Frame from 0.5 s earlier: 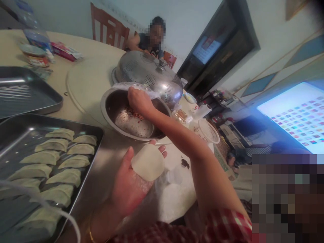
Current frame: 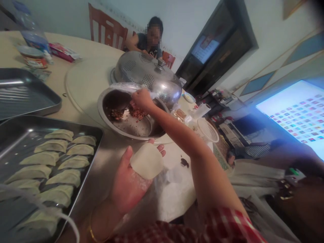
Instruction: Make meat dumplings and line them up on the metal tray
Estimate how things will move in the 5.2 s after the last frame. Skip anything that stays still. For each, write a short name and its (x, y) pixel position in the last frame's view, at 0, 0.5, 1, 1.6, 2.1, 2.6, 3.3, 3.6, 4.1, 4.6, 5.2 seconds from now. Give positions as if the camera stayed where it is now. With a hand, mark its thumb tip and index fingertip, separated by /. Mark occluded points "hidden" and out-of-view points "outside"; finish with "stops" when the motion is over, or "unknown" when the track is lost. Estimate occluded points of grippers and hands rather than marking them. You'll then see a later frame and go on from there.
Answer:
round dumpling wrapper: (147, 161) (144, 157) (144, 159) (142, 159) (141, 156) (142, 156) (141, 156) (146, 157) (160, 184) (169, 193) (163, 184)
metal spoon: hidden (143, 104) (172, 139) (168, 145) (177, 142) (175, 123) (152, 107) (159, 105) stops
left hand: (134, 145)/(153, 141) (131, 145)/(150, 140) (131, 140)/(148, 139) (125, 142)/(146, 138) (125, 143)/(145, 138) (127, 144)/(146, 140) (130, 144)/(146, 141) (135, 144)/(152, 143) (153, 167)/(165, 165) (162, 170)/(172, 166) (155, 164)/(168, 164)

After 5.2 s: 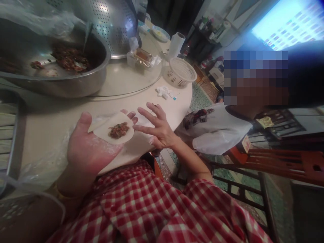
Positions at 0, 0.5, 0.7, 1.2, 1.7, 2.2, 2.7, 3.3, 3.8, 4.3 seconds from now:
round dumpling wrapper: (115, 130) (114, 127) (114, 126) (115, 126) (116, 127) (118, 129) (125, 138) (129, 139) (124, 138) (122, 135)
right hand: (139, 143)/(130, 128) (140, 115)/(141, 118) (150, 120)/(141, 116) (129, 157)/(121, 137) (122, 166)/(115, 142) (142, 119)/(142, 118) (120, 139)/(110, 134) (132, 119)/(119, 121) (140, 127)/(125, 121) (147, 132)/(137, 119)

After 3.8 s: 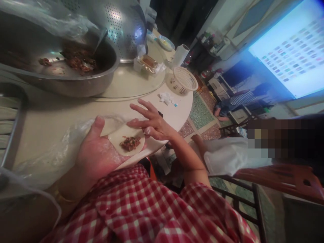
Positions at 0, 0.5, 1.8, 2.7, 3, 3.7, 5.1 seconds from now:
round dumpling wrapper: (128, 141) (125, 138) (127, 140) (128, 141) (128, 144) (131, 144) (120, 138)
left hand: (106, 116)/(130, 118) (102, 115)/(131, 117) (108, 117)/(131, 118) (130, 133)/(138, 128) (138, 136)/(140, 135) (133, 132)/(138, 136) (114, 139)/(117, 139)
right hand: (144, 132)/(129, 124) (150, 137)/(140, 124) (138, 146)/(134, 152) (137, 143)/(134, 143) (134, 145)/(132, 143) (134, 139)/(133, 135) (128, 138)/(125, 136)

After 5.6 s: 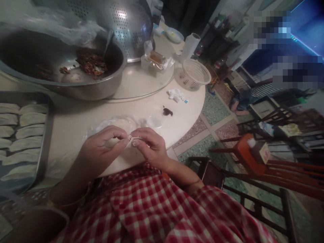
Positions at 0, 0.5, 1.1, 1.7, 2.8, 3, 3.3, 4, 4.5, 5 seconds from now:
round dumpling wrapper: (128, 141) (127, 144) (127, 145) (126, 144) (126, 143) (123, 146) (122, 147) (125, 143) (124, 144) (126, 142)
left hand: (125, 139)/(126, 142) (125, 140)/(125, 144) (120, 145)/(121, 147) (117, 142)/(120, 142) (120, 146)/(121, 149) (121, 144)/(120, 148) (121, 144)/(119, 144) (124, 143)/(123, 142) (124, 142)/(123, 143) (122, 140)/(125, 139)
right hand: (133, 142)/(129, 141) (129, 147)/(129, 144) (135, 143)/(133, 139) (133, 142)/(129, 141) (131, 143)/(127, 141) (129, 145)/(123, 144) (127, 149)/(123, 148) (130, 142)/(126, 142) (131, 144)/(123, 141) (132, 143)/(128, 135)

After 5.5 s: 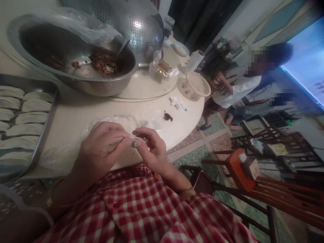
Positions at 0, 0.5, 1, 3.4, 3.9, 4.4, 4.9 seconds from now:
round dumpling wrapper: (132, 140) (132, 138) (132, 137) (144, 138) (143, 139) (144, 138) (143, 136)
left hand: (126, 137)/(130, 137) (125, 139)/(125, 140) (129, 135)/(129, 130) (140, 137)/(140, 134) (144, 142)/(147, 139) (145, 139)/(146, 131) (144, 136)/(145, 129)
right hand: (135, 143)/(135, 131) (140, 139)/(138, 132) (139, 141)/(136, 131) (154, 141)/(151, 139) (152, 133)/(150, 136) (153, 138)/(148, 140) (150, 146)/(150, 136)

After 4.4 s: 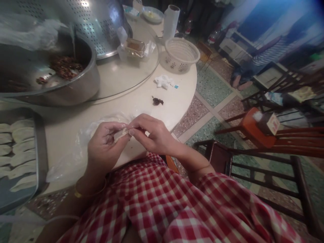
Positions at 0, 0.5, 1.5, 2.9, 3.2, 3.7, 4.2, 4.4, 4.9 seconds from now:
round dumpling wrapper: (123, 133) (122, 131) (127, 136) (141, 140) (141, 141) (140, 144) (135, 129) (136, 128) (134, 134)
left hand: (129, 133)/(125, 126) (126, 130)/(124, 124) (133, 133)/(131, 130) (146, 143)/(149, 139) (147, 143)/(152, 145) (136, 144)/(145, 142) (127, 126)/(136, 123) (128, 125)/(136, 119) (126, 132)/(131, 130)
right hand: (129, 131)/(128, 134) (130, 140)/(129, 129) (152, 115)/(132, 113) (140, 118)/(125, 118) (144, 115)/(126, 118) (139, 115)/(121, 118) (140, 100)/(121, 103) (140, 100)/(122, 102) (137, 106)/(117, 107)

